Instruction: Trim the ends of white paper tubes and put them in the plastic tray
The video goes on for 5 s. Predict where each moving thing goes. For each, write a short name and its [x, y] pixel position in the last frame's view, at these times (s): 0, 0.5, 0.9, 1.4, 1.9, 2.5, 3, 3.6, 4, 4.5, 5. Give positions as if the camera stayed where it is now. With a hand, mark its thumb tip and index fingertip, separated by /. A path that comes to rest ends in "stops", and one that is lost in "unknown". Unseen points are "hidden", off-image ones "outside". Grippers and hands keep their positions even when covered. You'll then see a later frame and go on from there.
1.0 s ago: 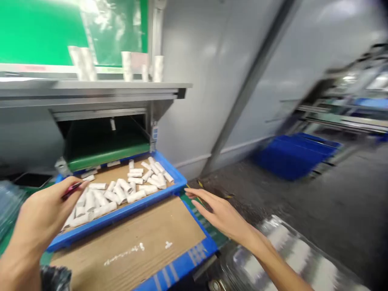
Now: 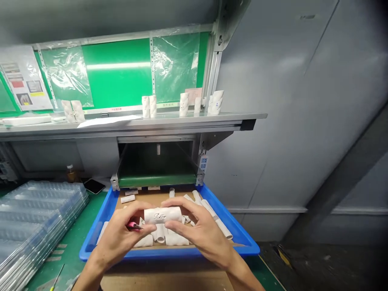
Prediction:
pink-handled trimming knife: [133, 226] [139, 227] [135, 225] [136, 225] [134, 223] [134, 221] [135, 223] [134, 224] [134, 224] [144, 232] [145, 220]
left hand: [155, 223]/[155, 213] [157, 223]/[158, 209] [156, 223]/[157, 208] [157, 223]/[158, 207] [154, 220]/[157, 206] [155, 219]/[156, 206] [155, 220]/[156, 206] [154, 220]/[156, 207] [153, 221]/[155, 207] [158, 225]/[155, 212] [156, 227]/[146, 227]
right hand: [163, 220]/[161, 205] [165, 222]/[164, 208] [164, 221]/[161, 207] [164, 219]/[162, 206] [165, 221]/[162, 207] [163, 219]/[160, 205] [163, 220]/[160, 203] [164, 221]/[162, 205] [165, 221]/[163, 201] [157, 222]/[154, 208] [164, 228]/[152, 213]

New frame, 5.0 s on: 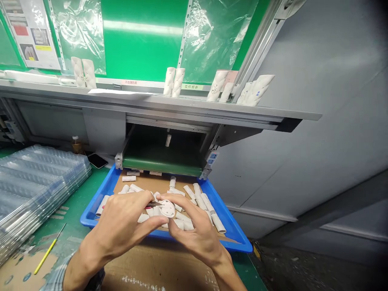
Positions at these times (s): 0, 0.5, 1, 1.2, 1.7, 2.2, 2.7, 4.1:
white paper tube: [166, 209] [165, 215] [165, 217] [165, 218] [166, 216] [162, 212] [166, 212] [165, 208]
pink-handled trimming knife: [152, 205] [152, 211] stops
left hand: [163, 213]/[151, 210] [169, 223]/[146, 216] [169, 227]/[149, 217] [169, 228]/[150, 217] [168, 225]/[150, 218] [164, 218]/[148, 217] [167, 218]/[148, 221] [160, 212]/[156, 211]
right hand: [169, 215]/[161, 199] [167, 225]/[159, 208] [169, 223]/[159, 208] [169, 223]/[158, 209] [168, 222]/[160, 208] [168, 218]/[161, 202] [168, 214]/[166, 201] [162, 213]/[161, 195]

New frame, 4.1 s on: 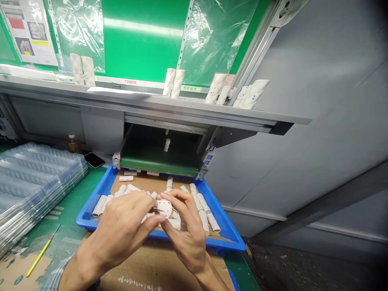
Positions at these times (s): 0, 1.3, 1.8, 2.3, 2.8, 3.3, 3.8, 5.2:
white paper tube: [164, 208] [167, 206] [167, 208] [167, 202] [168, 200] [161, 206] [164, 206] [163, 204]
pink-handled trimming knife: [153, 210] [98, 209] [120, 217] [142, 225] [140, 199] [148, 204] [149, 206] [146, 219]
left hand: [159, 212]/[155, 210] [153, 209]/[165, 193] [149, 205]/[160, 194] [162, 226]/[175, 219] [153, 199]/[148, 195] [167, 215]/[145, 213] [166, 214]/[145, 215] [160, 214]/[162, 198]
right hand: [161, 213]/[160, 195] [167, 212]/[164, 198] [167, 213]/[165, 199] [172, 213]/[171, 182] [167, 205]/[165, 182] [163, 211]/[159, 195] [164, 211]/[160, 196] [169, 199]/[159, 188]

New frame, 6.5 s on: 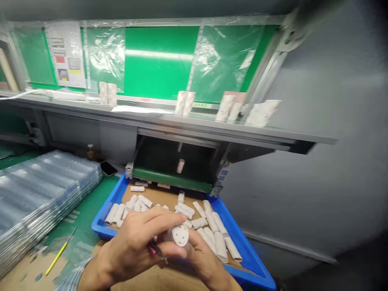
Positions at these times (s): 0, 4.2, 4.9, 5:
white paper tube: [179, 235] [209, 205] [195, 202] [193, 202]
pink-handled trimming knife: [157, 251] [136, 268] [174, 206] [171, 205]
left hand: [185, 251]/[188, 218] [154, 262]/[159, 235] [195, 205]/[192, 195] [192, 207]/[192, 194]
right hand: [182, 243]/[158, 245] [211, 214]/[201, 198] [201, 206]/[196, 195] [199, 204]/[194, 192]

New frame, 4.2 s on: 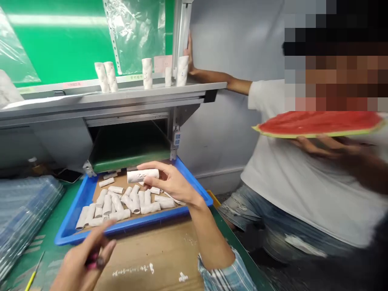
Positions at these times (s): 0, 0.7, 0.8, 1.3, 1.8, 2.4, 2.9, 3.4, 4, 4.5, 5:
white paper tube: [143, 175] [139, 177] [136, 178] [131, 180] [136, 180] stops
pink-handled trimming knife: [95, 260] [121, 189] [118, 190] [116, 195] [121, 204] [122, 204] [120, 203] [120, 204] stops
left hand: [114, 244]/[116, 220] [138, 180]/[138, 172] [135, 182]/[136, 171] [129, 187]/[130, 171] [126, 188]/[131, 175] stops
right hand: [143, 182]/[139, 172] [140, 179]/[139, 170] [138, 178]/[137, 169] [140, 176]/[133, 168] [145, 175]/[134, 170] [147, 175]/[136, 170] [147, 179]/[135, 169] [145, 178]/[134, 169] stops

